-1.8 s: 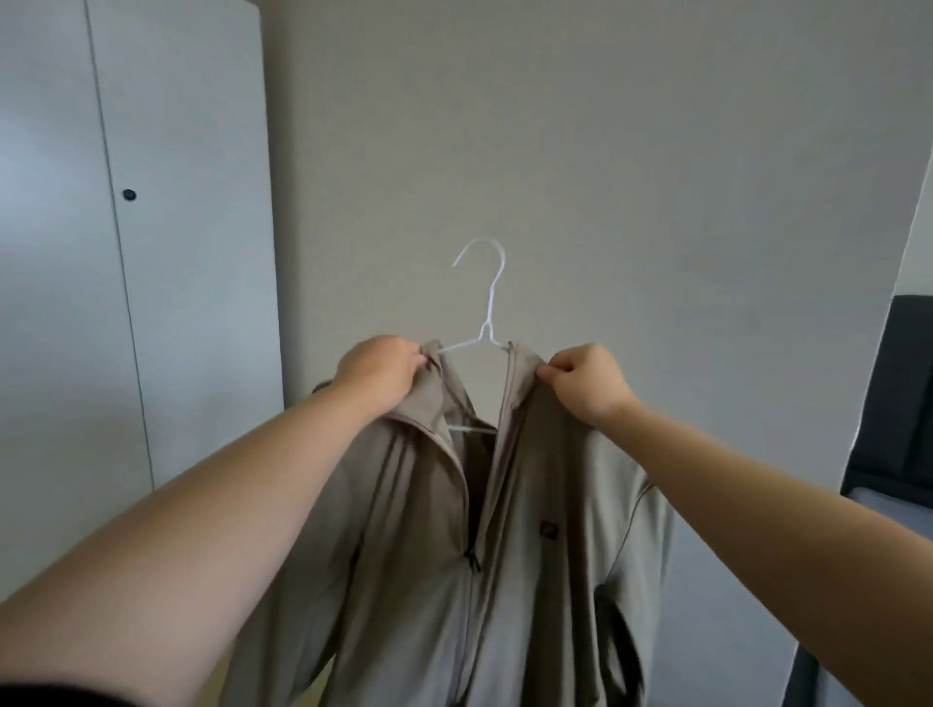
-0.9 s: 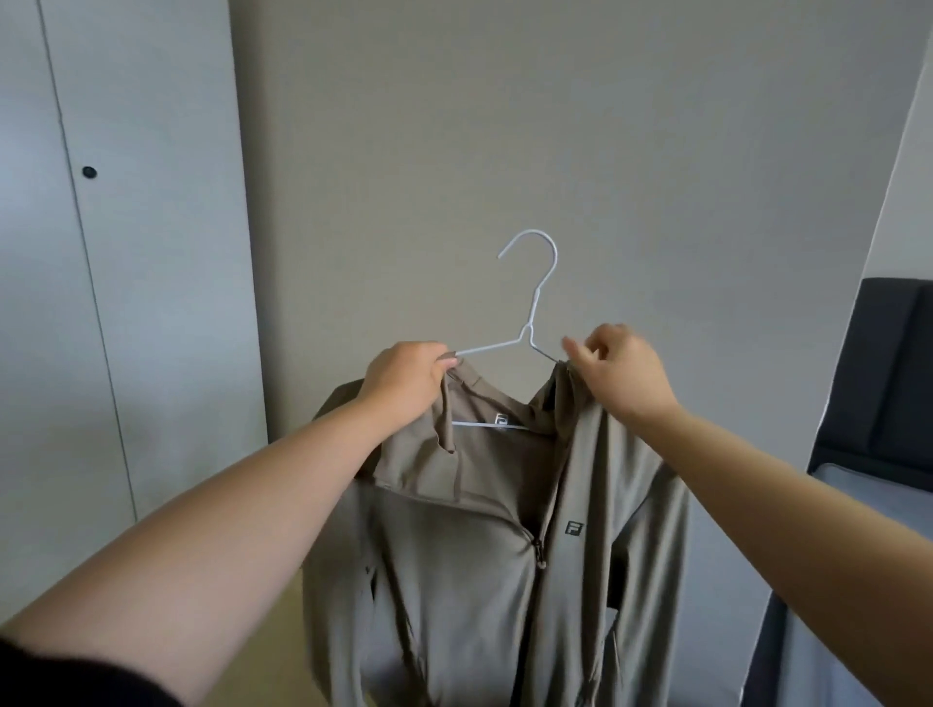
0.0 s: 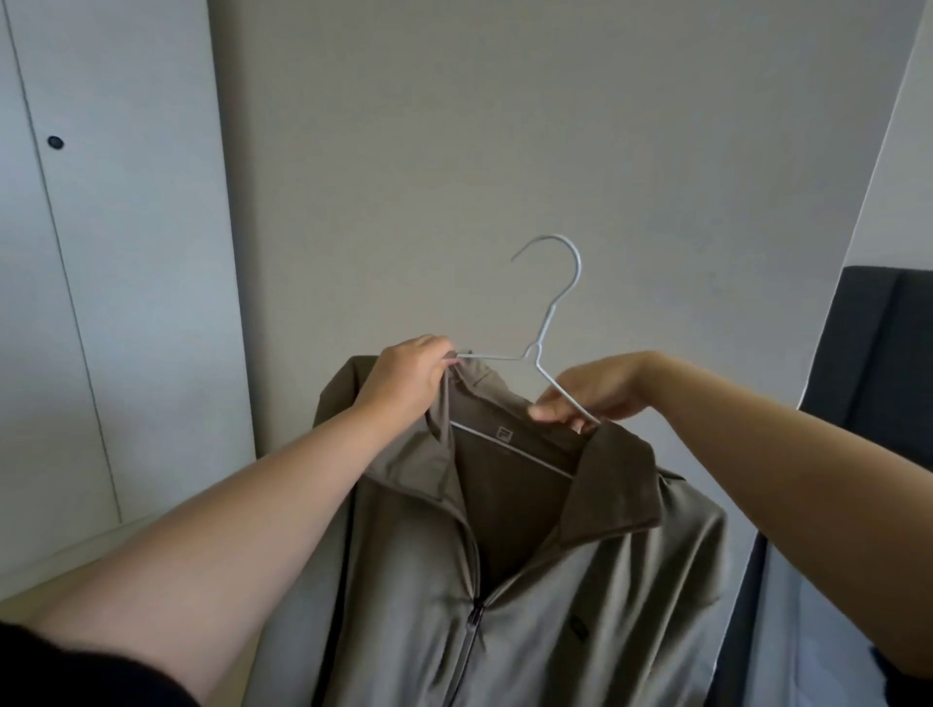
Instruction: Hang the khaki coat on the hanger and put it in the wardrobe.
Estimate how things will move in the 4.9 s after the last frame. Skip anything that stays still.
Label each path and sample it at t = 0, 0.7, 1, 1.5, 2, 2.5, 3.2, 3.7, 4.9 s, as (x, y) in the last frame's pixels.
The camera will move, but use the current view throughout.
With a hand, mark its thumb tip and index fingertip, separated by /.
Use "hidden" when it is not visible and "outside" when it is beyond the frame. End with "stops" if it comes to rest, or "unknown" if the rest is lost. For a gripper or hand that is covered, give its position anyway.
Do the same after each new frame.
khaki coat: (496, 568) (524, 579) (525, 568) (489, 567) (493, 553) (500, 575) (527, 569) (512, 566) outside
white wire hanger: (535, 350) (517, 354) (552, 339) (511, 345) (511, 348) (524, 359) (552, 342) (525, 337) outside
left hand: (445, 355)/(436, 366) (446, 378)/(436, 388) (441, 372)/(416, 396) (450, 376)/(433, 395) (447, 390)/(451, 407) (465, 394)/(453, 394) (457, 397)/(438, 422) (430, 374)/(410, 397) outside/(907, 10)
right hand: (528, 420)/(541, 438) (519, 380)/(547, 401) (563, 358)/(583, 381) (541, 364)/(573, 347) (527, 384)/(543, 400) (549, 373)/(578, 403) (581, 364)/(585, 381) (625, 364)/(613, 378) outside

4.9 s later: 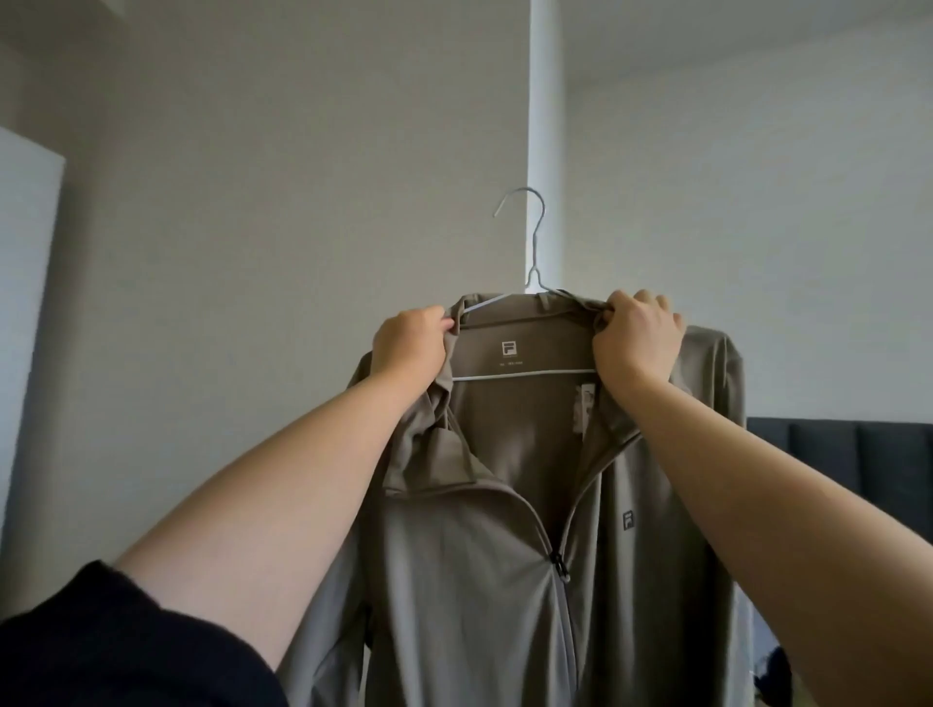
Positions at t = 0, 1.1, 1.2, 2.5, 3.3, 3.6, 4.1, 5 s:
khaki coat: (525, 525) outside outside outside outside outside outside outside
white wire hanger: (534, 274) (690, 697) outside outside stops
left hand: (443, 317)/(433, 337) outside/(627, 698) outside outside outside outside outside outside
right hand: (618, 317)/(613, 312) outside outside outside outside outside outside outside

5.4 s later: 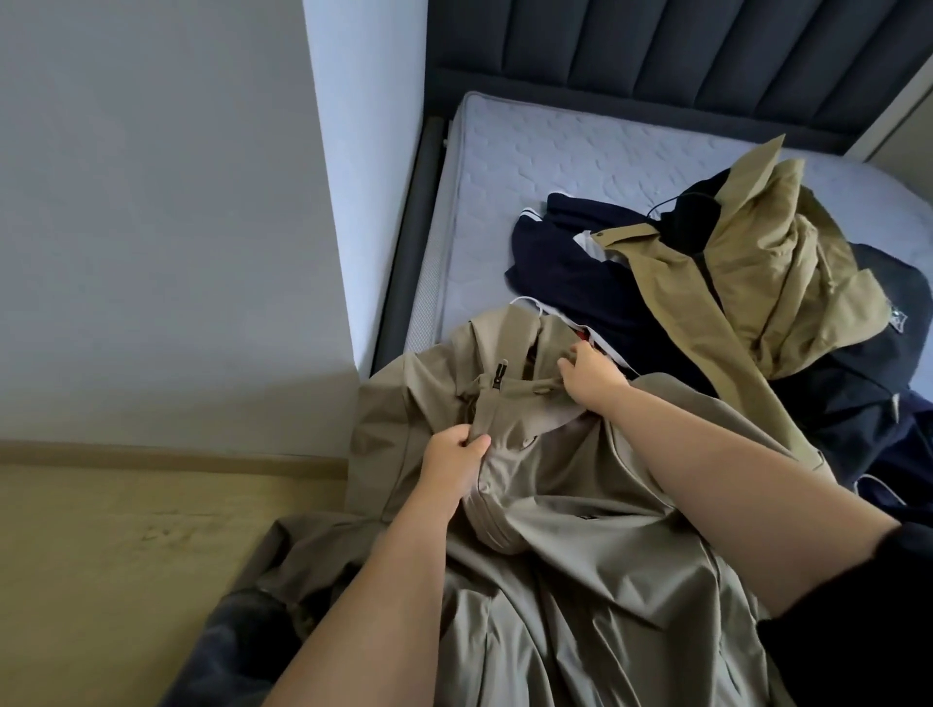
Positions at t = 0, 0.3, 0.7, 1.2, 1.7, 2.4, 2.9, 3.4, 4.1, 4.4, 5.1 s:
khaki coat: (554, 525) (542, 529) (579, 541) (489, 481) hidden hidden hidden hidden hidden hidden hidden
white wire hanger: (535, 308) (535, 308) (537, 298) outside hidden hidden hidden hidden hidden hidden hidden
left hand: (482, 437)/(487, 447) (491, 442)/(506, 436) (524, 433)/(532, 424) (397, 204)/(400, 198) unknown
right hand: (559, 359)/(572, 350) (557, 382)/(557, 385) (570, 341)/(578, 350) outside unknown

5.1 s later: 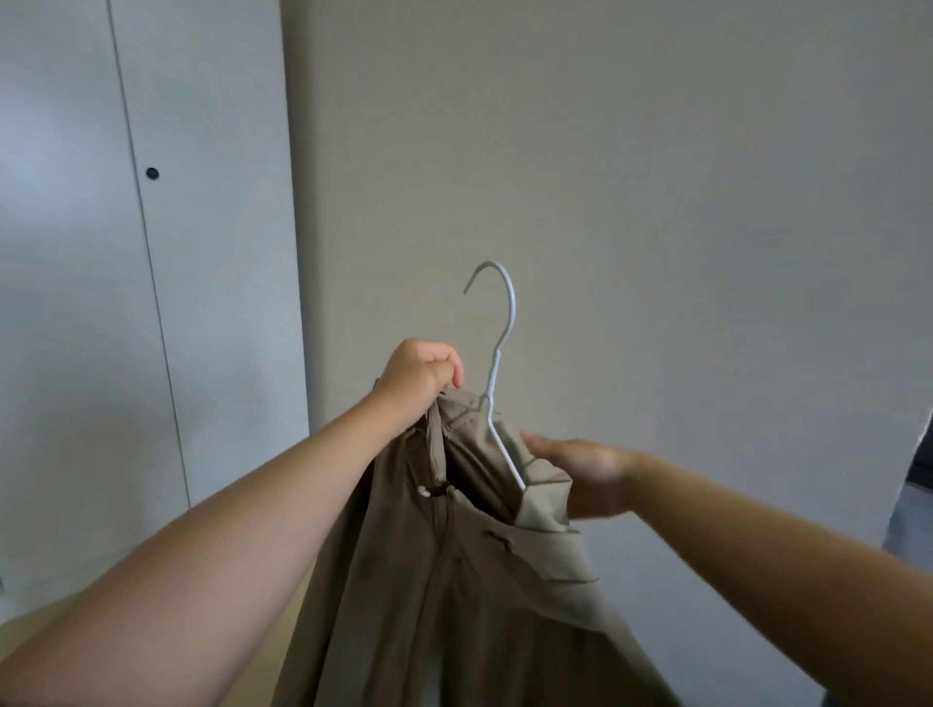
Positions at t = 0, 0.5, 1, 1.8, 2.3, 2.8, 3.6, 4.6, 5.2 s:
khaki coat: (459, 583) (498, 589) (517, 607) (478, 585) (494, 582) (507, 588) (530, 595) (550, 565) (566, 571)
white wire hanger: (488, 404) (477, 404) (499, 421) (490, 377) (498, 366) (520, 378) (551, 387) (561, 352) (566, 357)
left hand: (448, 379)/(459, 389) (434, 388)/(445, 398) (429, 405)/(446, 421) (398, 403)/(405, 406) (418, 392)/(422, 393) (449, 417)/(445, 421) (469, 375)/(450, 429) (432, 383)/(424, 401) (374, 482)/(350, 494)
right hand: (513, 447)/(496, 476) (596, 410)/(591, 411) (594, 364)/(593, 361) (553, 373)/(543, 377) (546, 410)/(568, 422) (575, 415)/(588, 430) (609, 412)/(622, 430) (616, 396)/(622, 416) (629, 398)/(625, 413)

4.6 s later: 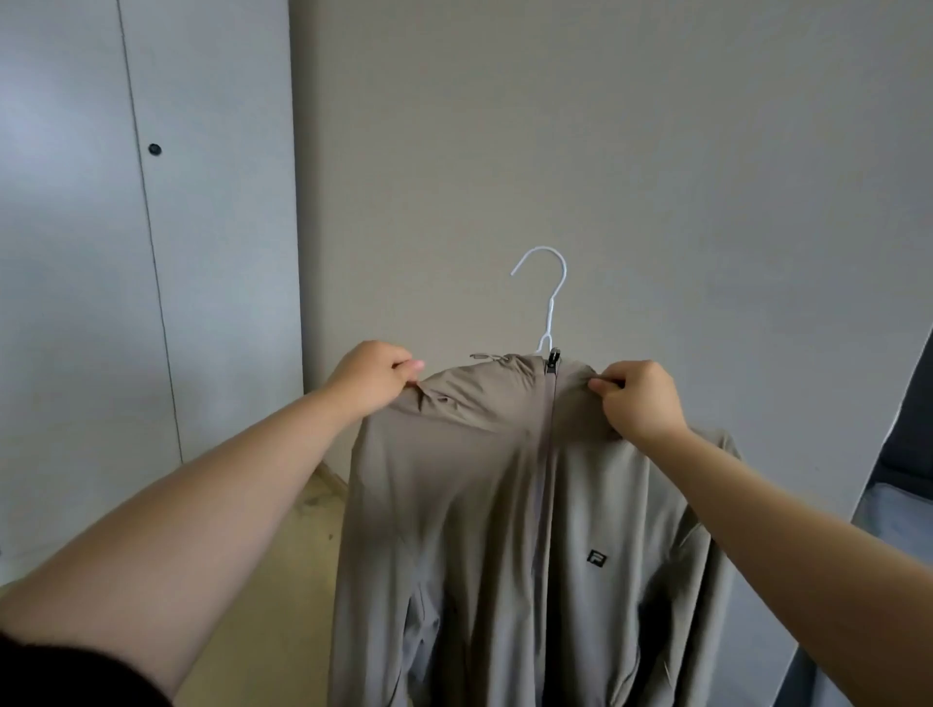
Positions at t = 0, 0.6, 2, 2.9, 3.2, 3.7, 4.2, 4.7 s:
khaki coat: (525, 539) (540, 546) (527, 540) (478, 475) (462, 412) (378, 227) (103, 215) outside
white wire hanger: (547, 338) (551, 343) (525, 317) (473, 333) (462, 302) (347, 151) (108, 106) outside
left hand: (421, 363)/(412, 380) (361, 457)/(338, 467) (471, 354)/(451, 366) (436, 357)/(435, 357) (430, 325)/(428, 320) (323, 162)/(340, 166) (63, 103)/(45, 128) outside
right hand: (597, 383)/(601, 402) (609, 385)/(604, 399) (623, 325)/(615, 353) (515, 355)/(517, 367) (496, 325)/(498, 332) (375, 168)/(375, 188) (87, 132)/(95, 151) outside

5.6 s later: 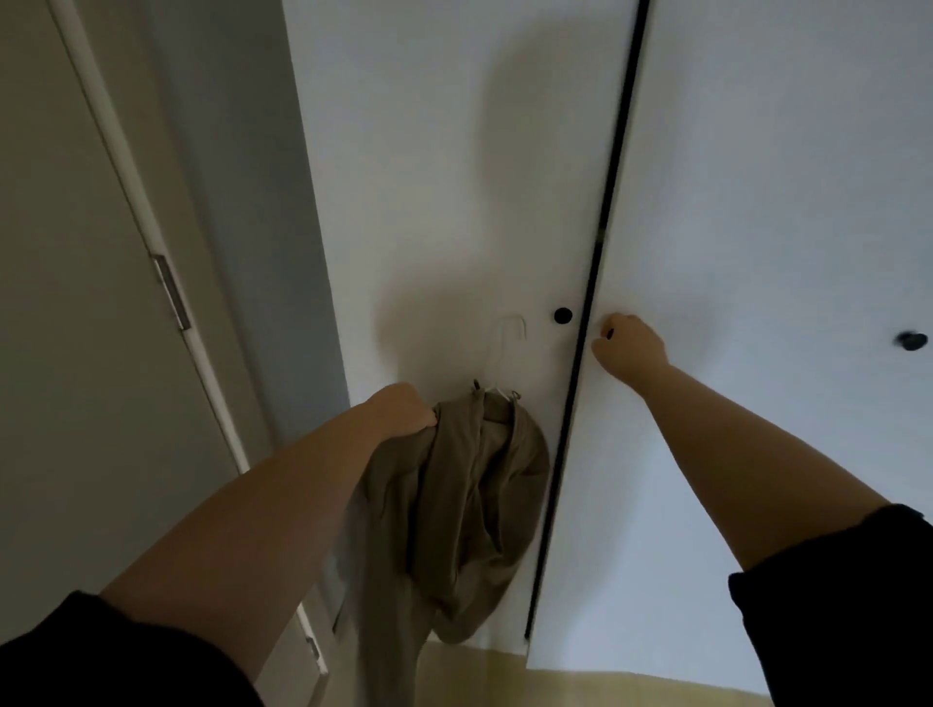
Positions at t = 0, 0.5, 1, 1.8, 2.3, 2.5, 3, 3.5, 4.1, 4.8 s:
khaki coat: (445, 525) (508, 583) outside (678, 615) (644, 513) (639, 508) (612, 625) outside outside (500, 535)
white wire hanger: (499, 379) (615, 411) (787, 445) (806, 434) (720, 378) (710, 375) (609, 415) (454, 484) (419, 512) (535, 376)
white wardrobe door with black knob: (744, 321) (829, 386) (929, 390) outside stops
white wardrobe door with black knob: (452, 248) (452, 248) (452, 248) (452, 248) (463, 266) (459, 277) (416, 347) (241, 381) (200, 323) (200, 323)
left hand: (427, 416)/(418, 431) (550, 449)/(532, 452) (696, 487)/(683, 480) (699, 468)/(685, 483) (577, 369)/(581, 360) (567, 365)/(569, 363) (487, 478)/(486, 493) (272, 558)/(280, 541) (237, 572)/(235, 548) (495, 424)/(487, 449)
right hand: (600, 342)/(600, 341) (823, 458)/(822, 505) outside (730, 456)/(729, 467) (689, 417)/(679, 418) (681, 424)/(671, 423) (605, 472)/(605, 477) (439, 558)/(443, 557) (378, 572)/(383, 579) (525, 404)/(518, 414)

